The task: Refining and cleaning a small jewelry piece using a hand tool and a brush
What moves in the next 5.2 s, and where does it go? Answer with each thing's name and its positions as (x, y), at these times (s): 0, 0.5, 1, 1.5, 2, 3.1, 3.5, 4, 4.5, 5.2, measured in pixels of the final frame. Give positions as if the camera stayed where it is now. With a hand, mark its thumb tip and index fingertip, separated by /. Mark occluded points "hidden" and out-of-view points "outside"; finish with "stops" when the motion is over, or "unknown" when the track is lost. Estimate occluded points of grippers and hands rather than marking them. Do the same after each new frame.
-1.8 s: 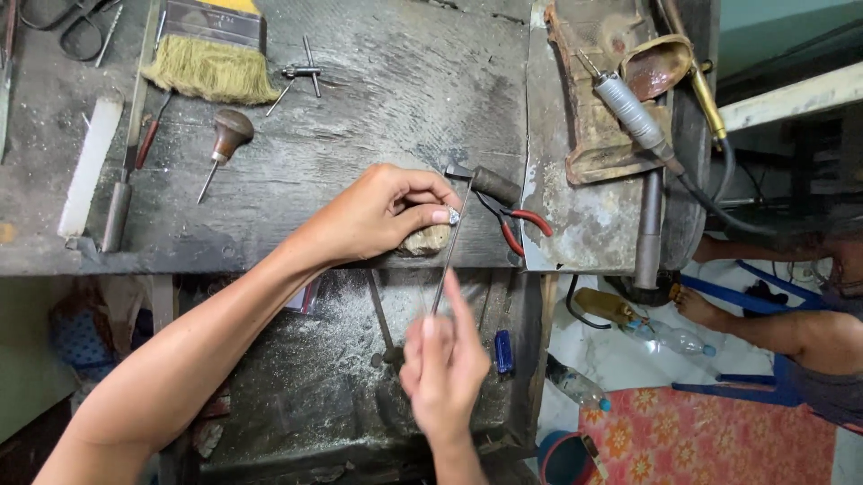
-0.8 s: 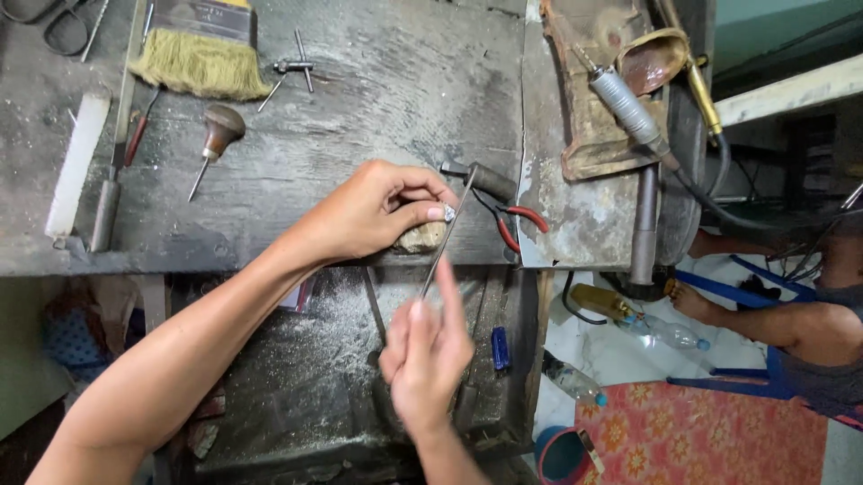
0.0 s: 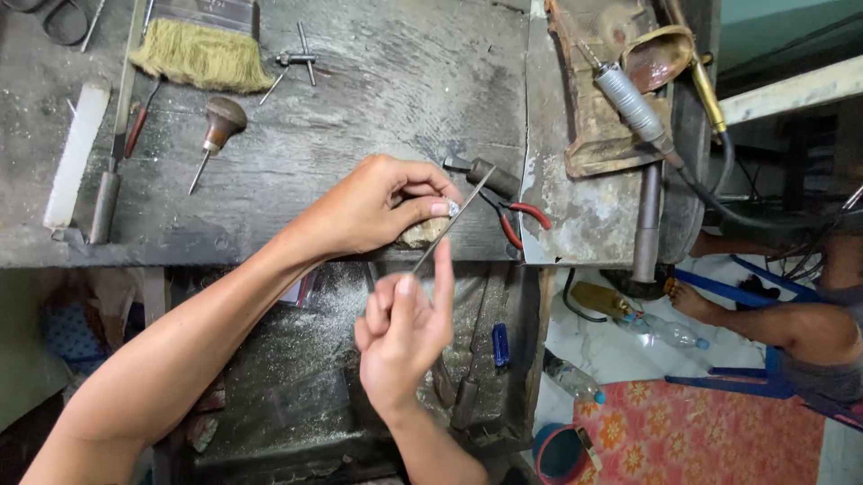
red-handled needle file: (446, 229) (437, 236) (445, 232) (456, 214) (453, 226) (483, 240) (454, 268) (465, 257) (460, 225) (460, 220)
right hand: (408, 281)/(448, 240) (394, 285)/(439, 245) (416, 306)/(443, 258) (440, 278)/(461, 227) (443, 293)/(458, 243) (489, 274)/(490, 225) (455, 318)/(458, 278) (477, 307)/(476, 271) (465, 279)/(467, 235) (472, 276)/(468, 232)

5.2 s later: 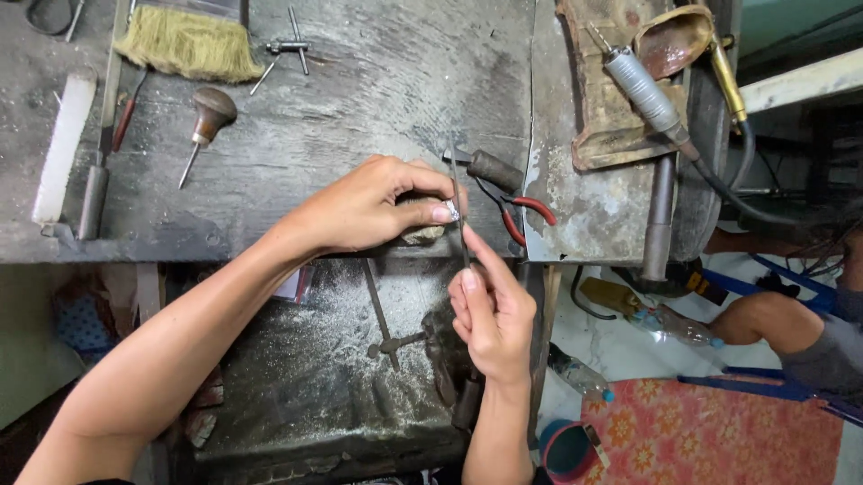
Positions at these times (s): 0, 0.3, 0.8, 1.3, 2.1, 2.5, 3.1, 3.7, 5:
red-handled needle file: (460, 218) (459, 217) (461, 253) (462, 219) (462, 198) (462, 213) (463, 213) (452, 227) (434, 234)
right hand: (472, 276)/(467, 231) (467, 274)/(466, 226) (459, 312)/(468, 265) (455, 287)/(467, 236) (455, 266)/(466, 217) (446, 283)/(467, 234) (434, 274)/(461, 231) (398, 270)/(435, 235) (370, 270)/(397, 249)

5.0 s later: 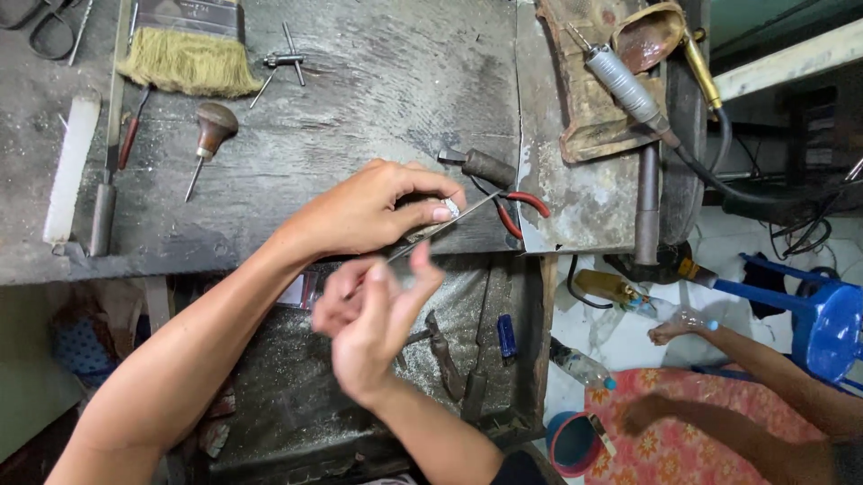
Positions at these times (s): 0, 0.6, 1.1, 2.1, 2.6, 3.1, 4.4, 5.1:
red-handled needle file: (436, 230) (412, 262) (418, 257) (444, 226) (434, 248) (449, 218) (467, 234) (447, 254)
left hand: (451, 211)/(460, 211) (436, 195)/(455, 195) stops
right hand: (376, 269)/(400, 247) (389, 315)/(413, 271) (386, 311)/(407, 272) (412, 286)/(424, 255) (408, 302)/(412, 274) (435, 274)/(432, 253) (452, 304)/(463, 261) (443, 300)/(456, 255)

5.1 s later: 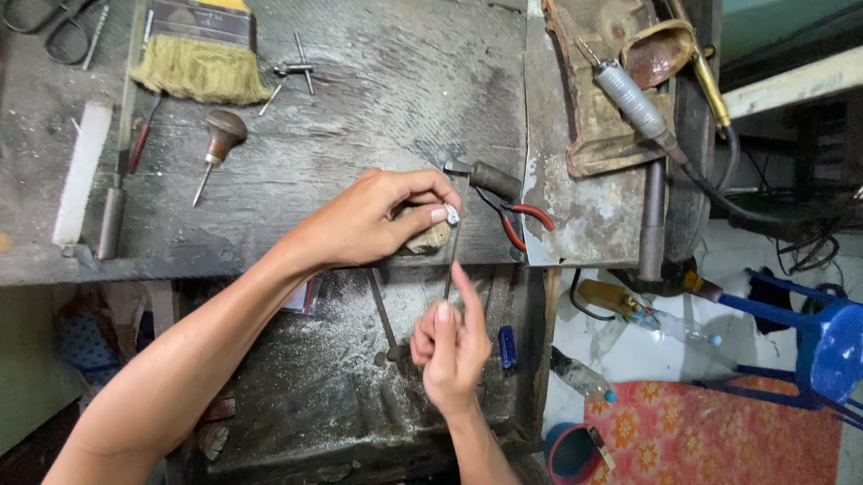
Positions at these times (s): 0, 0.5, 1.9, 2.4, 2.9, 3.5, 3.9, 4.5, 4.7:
small silver ring: (452, 214) (454, 214) (453, 214) (453, 216) (453, 216) (453, 214) (452, 215) (398, 260) (323, 324)
red-handled needle file: (450, 267) (450, 257) (462, 232) (464, 213) (490, 267) (482, 225) (466, 223) (444, 235) (455, 249)
left hand: (442, 213)/(462, 212) (443, 215)/(463, 212) (442, 217)/(460, 213) (448, 214)/(459, 216) (458, 230)/(471, 210) (457, 227)/(468, 215) (456, 229)/(464, 217) (410, 273)/(404, 245) (334, 334)/(319, 306)
right hand: (446, 313)/(459, 268) (440, 301)/(456, 257) (457, 287)/(462, 246) (483, 254)/(468, 212) (494, 301)/(495, 269) (484, 266)/(482, 235) (467, 257)/(456, 229) (463, 242)/(453, 234) (323, 247)/(286, 235)

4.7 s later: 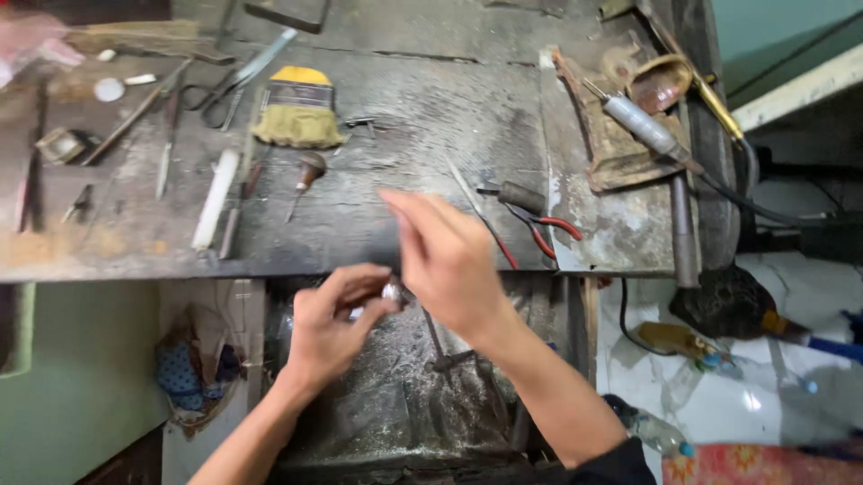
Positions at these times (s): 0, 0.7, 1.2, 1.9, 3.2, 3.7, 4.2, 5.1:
small silver ring: (391, 291) (387, 314) (393, 310) (401, 304) (395, 302) (394, 300) (393, 298) hidden
yellow-handled paintbrush: (298, 108) (400, 191) (445, 318) (502, 335) (466, 308) (435, 315) (464, 320) (600, 326)
red-handled pliers: (541, 228) (541, 228) (541, 228) (541, 228) (541, 228) (541, 228) (541, 228) (565, 221)
small tool with dark cylindrical handle: (518, 197) (518, 197) (518, 197) (518, 197) (518, 197) (518, 197) (518, 197) (564, 201)
left hand: (400, 302)/(390, 274) (392, 324)/(383, 289) (415, 310)/(417, 270) (426, 328)/(402, 294) (398, 314)/(404, 273) (407, 319)/(401, 290) (399, 318)/(397, 282) (539, 210)/(552, 197)
right hand: (401, 213)/(375, 198) (405, 207)/(424, 179) (493, 336)/(507, 323) (525, 361)/(546, 347) (486, 323)/(496, 308) (458, 334)/(474, 314) (487, 344)/(495, 325) (611, 349)/(652, 335)

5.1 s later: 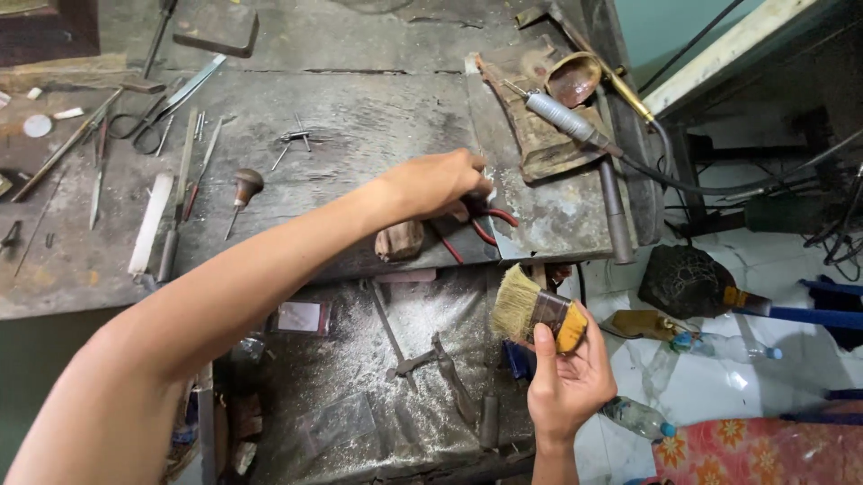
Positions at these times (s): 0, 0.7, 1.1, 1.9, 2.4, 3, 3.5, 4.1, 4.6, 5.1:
small silver ring: hidden hidden hidden hidden (302, 325) (283, 296) (266, 269) (306, 332) (319, 337) (338, 337)
red-handled needle file: (446, 245) (446, 245) (388, 192) (236, 179) (234, 198) stops
yellow-handled paintbrush: (538, 311) (519, 303) (520, 307) (444, 202) (426, 267) (448, 228) (344, 114) (336, 185) (328, 254) (393, 317)
red-handled pliers: (485, 220) (262, 111) stops
small tool with dark cylindrical handle: (472, 199) (372, 177) (280, 157) (280, 157) (280, 157) (287, 150) (208, 128) stops
left hand: (461, 214)/(468, 200) (371, 179)/(379, 149) (341, 219)/(343, 223) (220, 233)/(202, 205) (300, 333)/(309, 320) (289, 176)/(305, 176) (266, 283)/(281, 240) (321, 345)/(295, 295) (333, 348)/(306, 296) (359, 357)/(327, 315)
right hand: (543, 328)/(577, 307) (524, 318)/(556, 295) (523, 322)/(558, 297) (487, 217)/(441, 220) (468, 288)/(413, 283) (476, 245)/(430, 247) (372, 132)/(328, 118) (390, 182)/(373, 133) (360, 266)/(305, 229) (419, 331)/(414, 307)

